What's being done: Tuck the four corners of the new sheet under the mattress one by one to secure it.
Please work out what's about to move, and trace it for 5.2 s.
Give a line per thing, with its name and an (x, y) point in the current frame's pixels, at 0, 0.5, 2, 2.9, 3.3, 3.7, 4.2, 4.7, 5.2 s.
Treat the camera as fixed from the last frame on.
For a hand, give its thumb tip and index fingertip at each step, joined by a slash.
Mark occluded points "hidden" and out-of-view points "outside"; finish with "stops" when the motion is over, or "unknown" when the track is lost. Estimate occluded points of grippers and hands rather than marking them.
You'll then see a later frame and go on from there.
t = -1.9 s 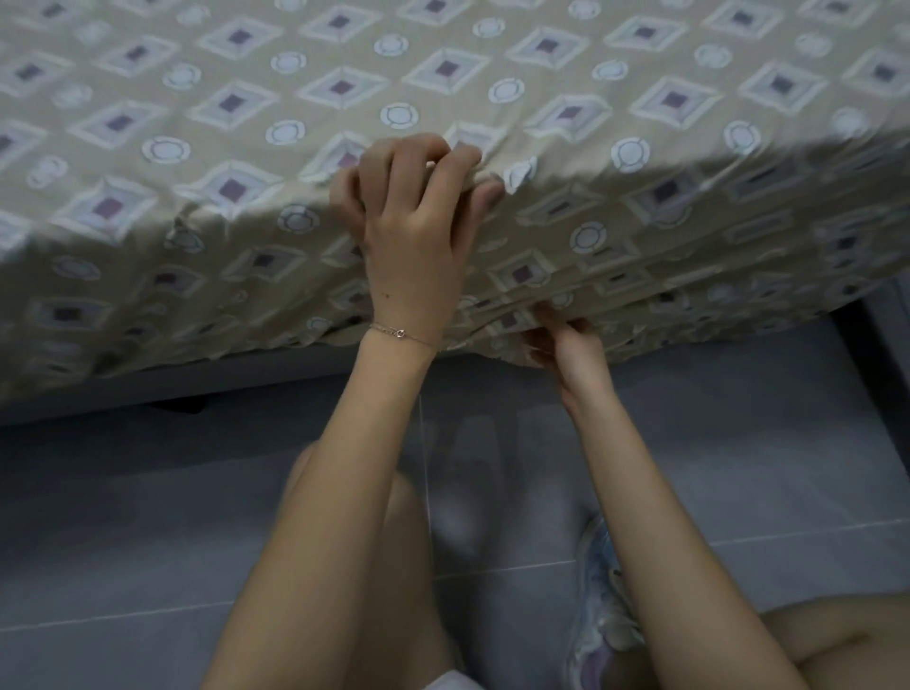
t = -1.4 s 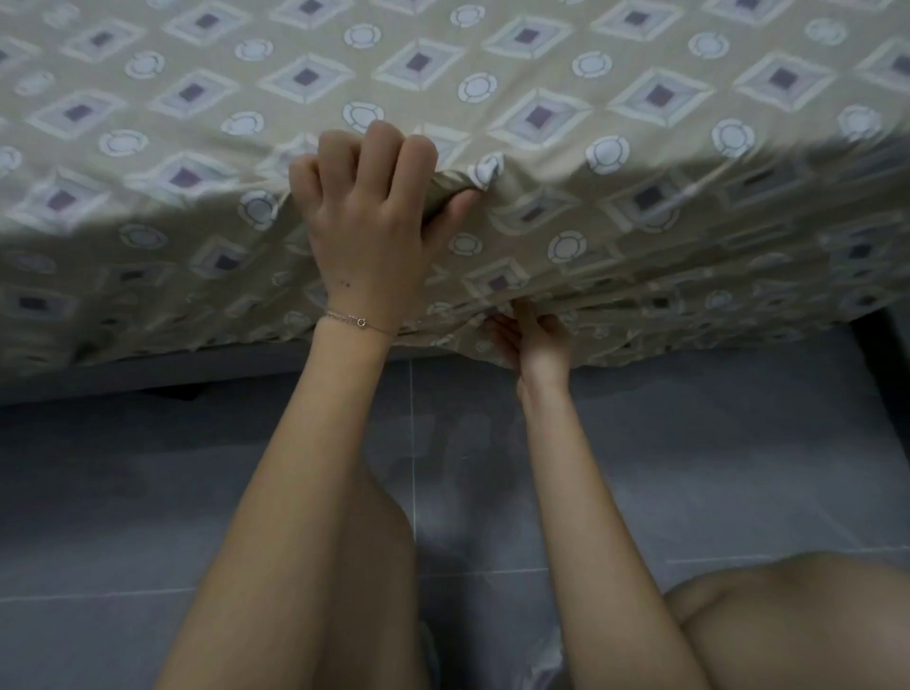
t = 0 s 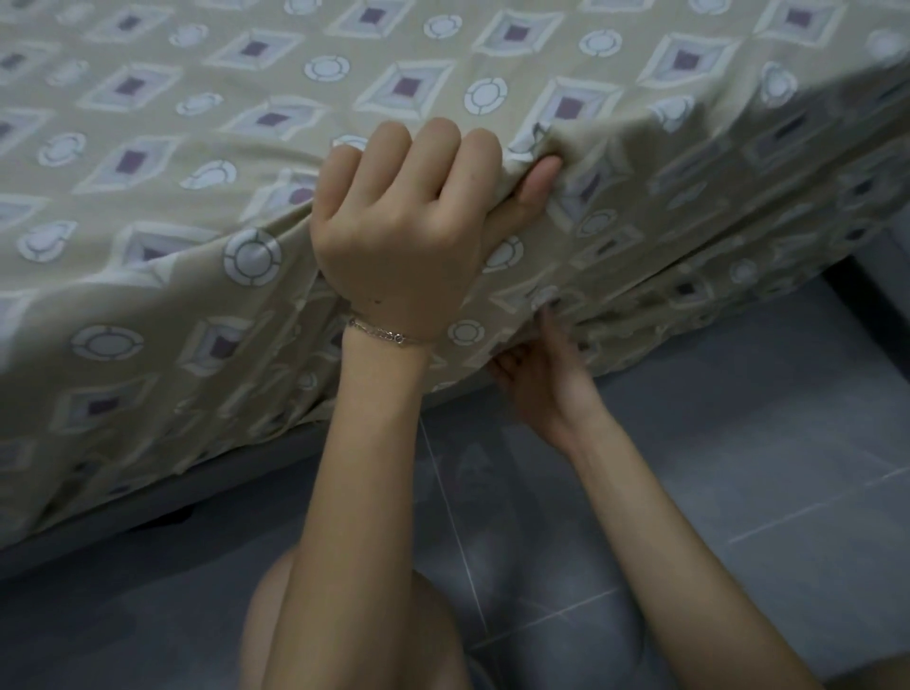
beige diamond-patterned bed sheet: (412, 199) (406, 150) (515, 110) (515, 95) (532, 73) (518, 90) (498, 112) (496, 113) (574, 113)
right hand: (534, 303)/(496, 300) (461, 356)/(444, 340) (608, 329)/(603, 318) (636, 307)/(595, 294) (654, 274)/(593, 273) (627, 328)/(610, 324) (632, 306)/(563, 304) (649, 329)/(628, 323) (708, 273)/(708, 261)

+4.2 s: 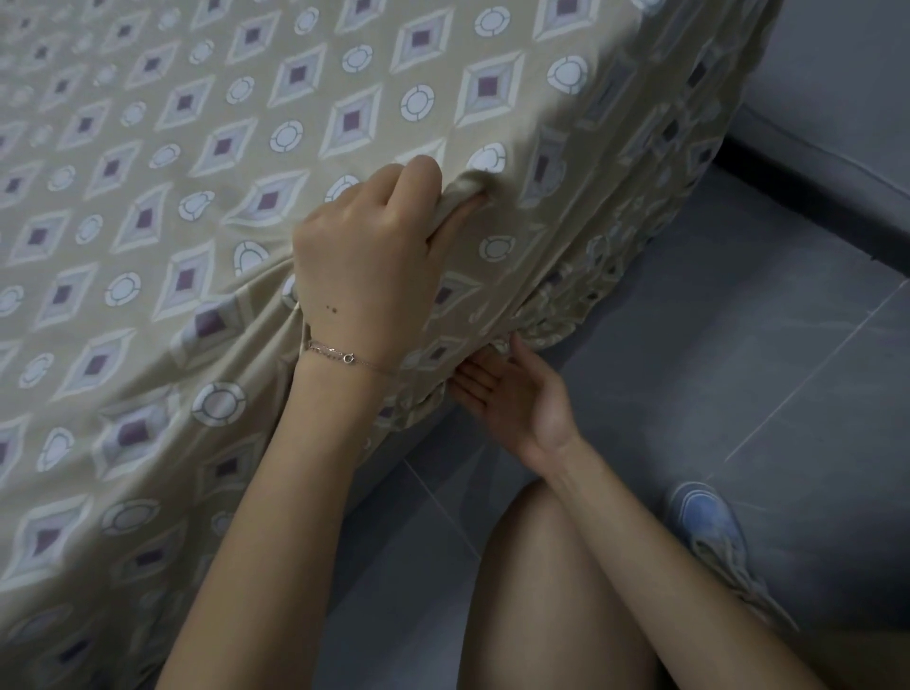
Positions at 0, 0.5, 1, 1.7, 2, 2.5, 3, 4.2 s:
beige diamond-patterned bed sheet: (284, 249) (292, 241) (369, 198) (386, 180) (399, 166) (391, 146) (386, 153) (412, 108)
left hand: (463, 172)/(400, 226) (469, 182)/(409, 232) (514, 133)/(510, 114) (495, 130)/(509, 136) (545, 93)/(508, 142) (567, 67)/(527, 120) (578, 59)/(524, 115) outside
right hand: (502, 332)/(455, 343) (542, 329)/(524, 330) (572, 258)/(564, 250) (553, 268)/(537, 276) (575, 264)/(553, 257) (586, 275)/(545, 270) (592, 245)/(542, 246) (623, 161)/(616, 185)

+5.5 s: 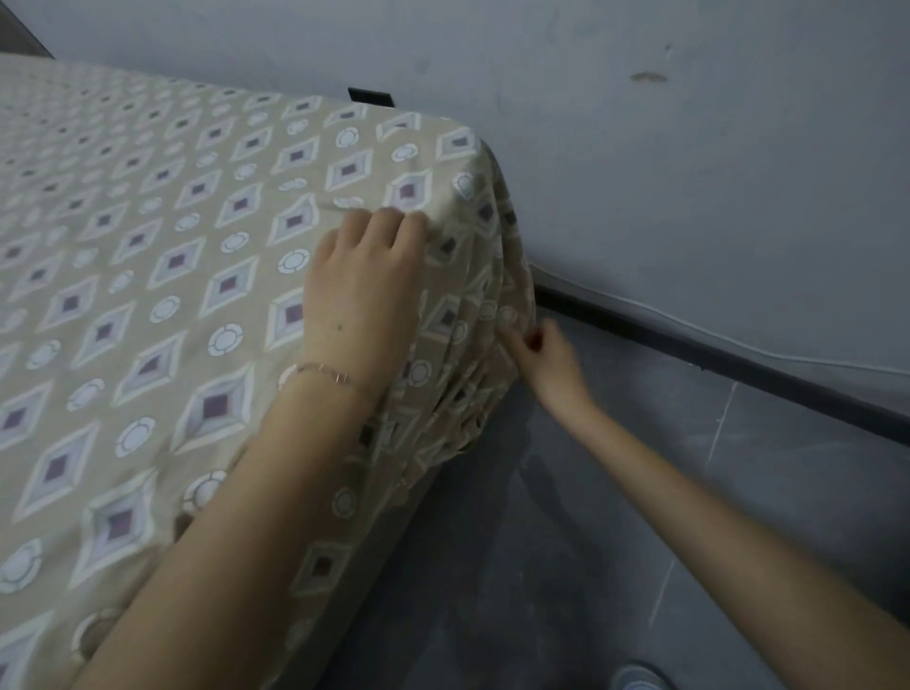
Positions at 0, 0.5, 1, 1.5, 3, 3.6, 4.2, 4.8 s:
beige diamond-patterned bed sheet: (242, 313) (249, 332) (244, 324) (218, 310) (226, 328) (250, 318) (275, 289) (312, 241)
left hand: (399, 260)/(405, 233) (360, 286)/(342, 307) (386, 270)/(345, 298) (379, 236)/(329, 262) (384, 241)/(336, 269) (425, 233)/(371, 226) (457, 250)/(438, 233) (449, 192)/(427, 215)
right hand: (498, 328)/(516, 352) (430, 438)/(424, 431) (443, 445)/(417, 420) (415, 370)/(385, 363) (418, 406)/(364, 421) (485, 353)/(464, 347) (498, 327)/(481, 333) (506, 325)/(483, 331)

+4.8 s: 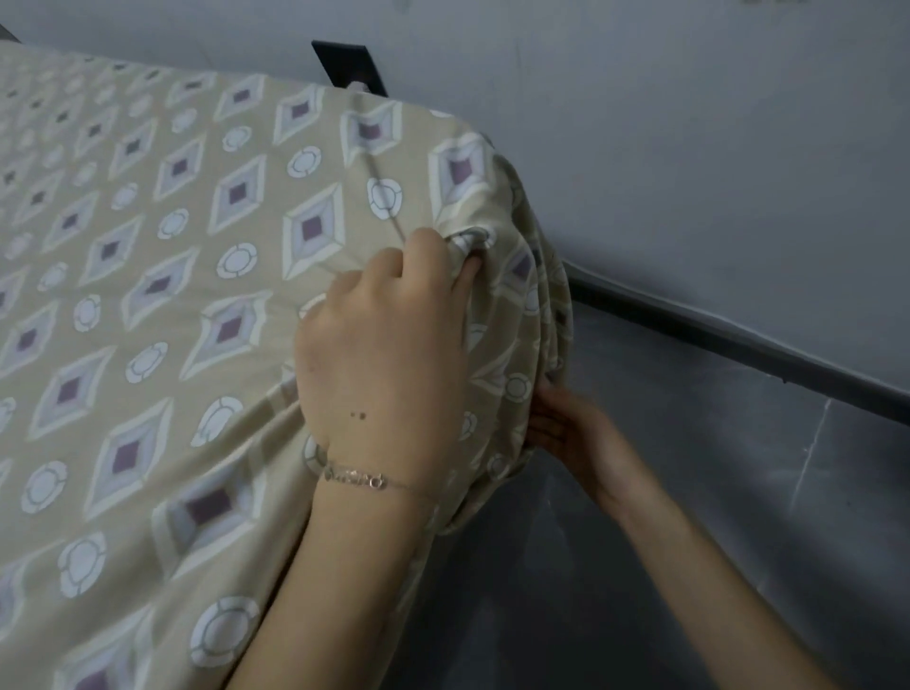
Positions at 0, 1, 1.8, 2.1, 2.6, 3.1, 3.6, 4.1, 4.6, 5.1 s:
beige diamond-patterned bed sheet: (249, 327) (247, 330) (213, 323) (209, 327) (201, 335) (225, 332) outside outside stops
left hand: (444, 244)/(408, 301) (454, 205)/(396, 270) (442, 187)/(388, 262) (442, 195)/(390, 263) (444, 213)/(404, 263) (459, 267)/(414, 293) (444, 332)/(418, 251) unknown
right hand: (539, 391)/(507, 389) (547, 393)/(492, 387) (561, 258)/(520, 254) (538, 294)/(470, 310) (532, 370)/(476, 379) (519, 392)/(507, 377) (517, 345)/(531, 336) unknown

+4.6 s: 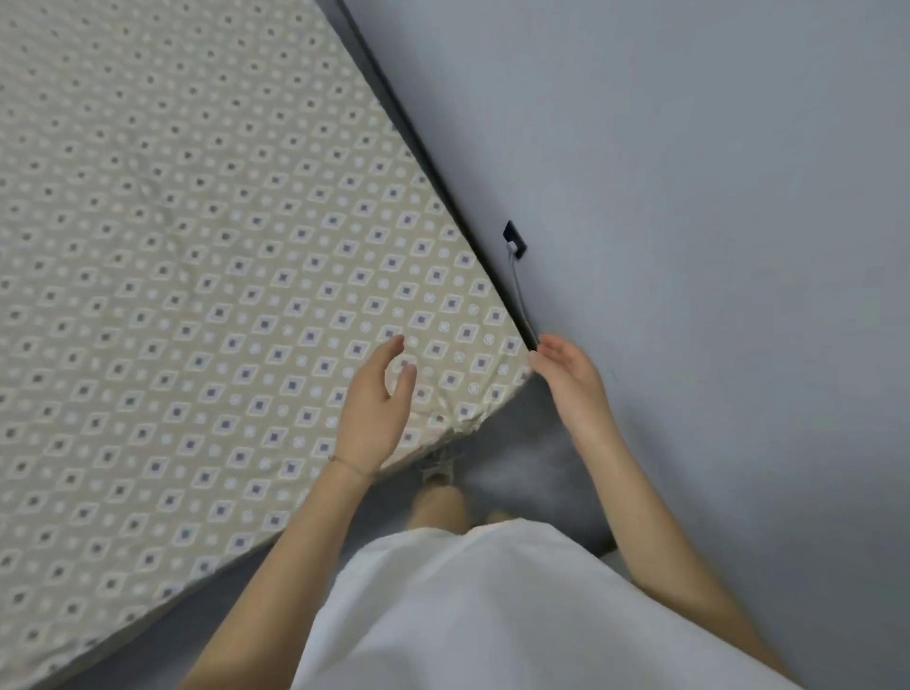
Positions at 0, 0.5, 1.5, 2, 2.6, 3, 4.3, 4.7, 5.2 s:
left hand: (409, 363)/(403, 335) (416, 205)/(399, 190) (249, 203)/(229, 218) (192, 102)/(170, 124) (151, 23)/(133, 43) outside outside outside outside
right hand: (531, 354)/(537, 333) (508, 189)/(505, 177) (277, 126)/(263, 134) (164, 50)/(148, 69) outside outside outside outside outside

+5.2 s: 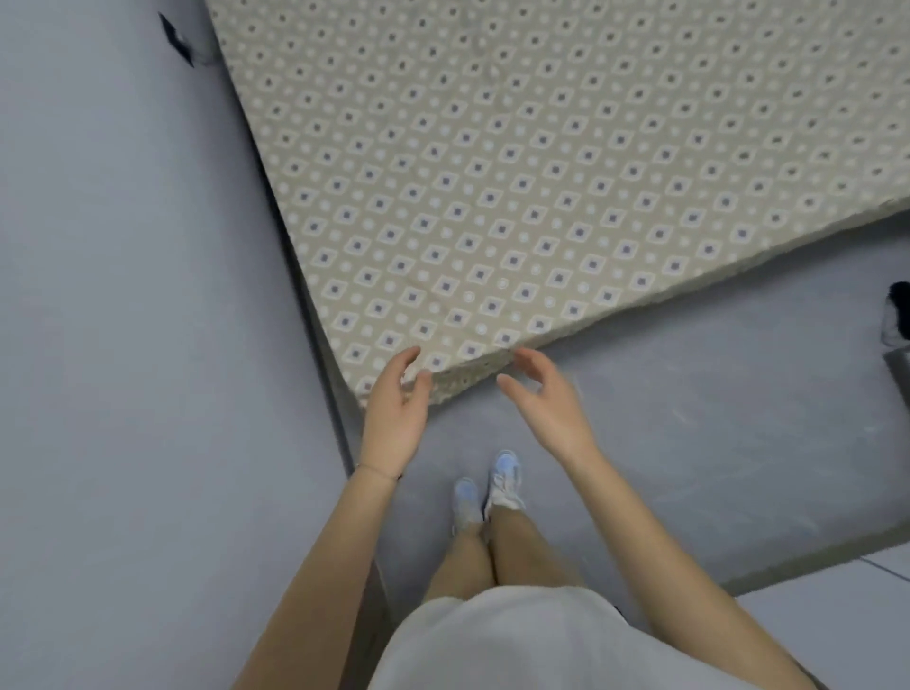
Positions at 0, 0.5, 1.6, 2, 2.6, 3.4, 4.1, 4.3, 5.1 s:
beige diamond-patterned bed sheet: (540, 156) (540, 156) (430, 300) (437, 299) (432, 323) (434, 329) (439, 323) stops
left hand: (424, 369)/(418, 345) (370, 428)/(356, 416) (370, 403)/(367, 395) (372, 403)/(371, 396) (387, 412)/(386, 407) (392, 402)/(397, 383) (413, 391)/(415, 383) (412, 388)/(409, 380) (383, 413)/(374, 415)
right hand: (499, 374)/(509, 345) (422, 396)/(419, 375) (385, 382)/(389, 379) (381, 382)/(387, 380) (381, 391)/(389, 377) (382, 389)/(394, 381) (387, 387)/(403, 376) stops

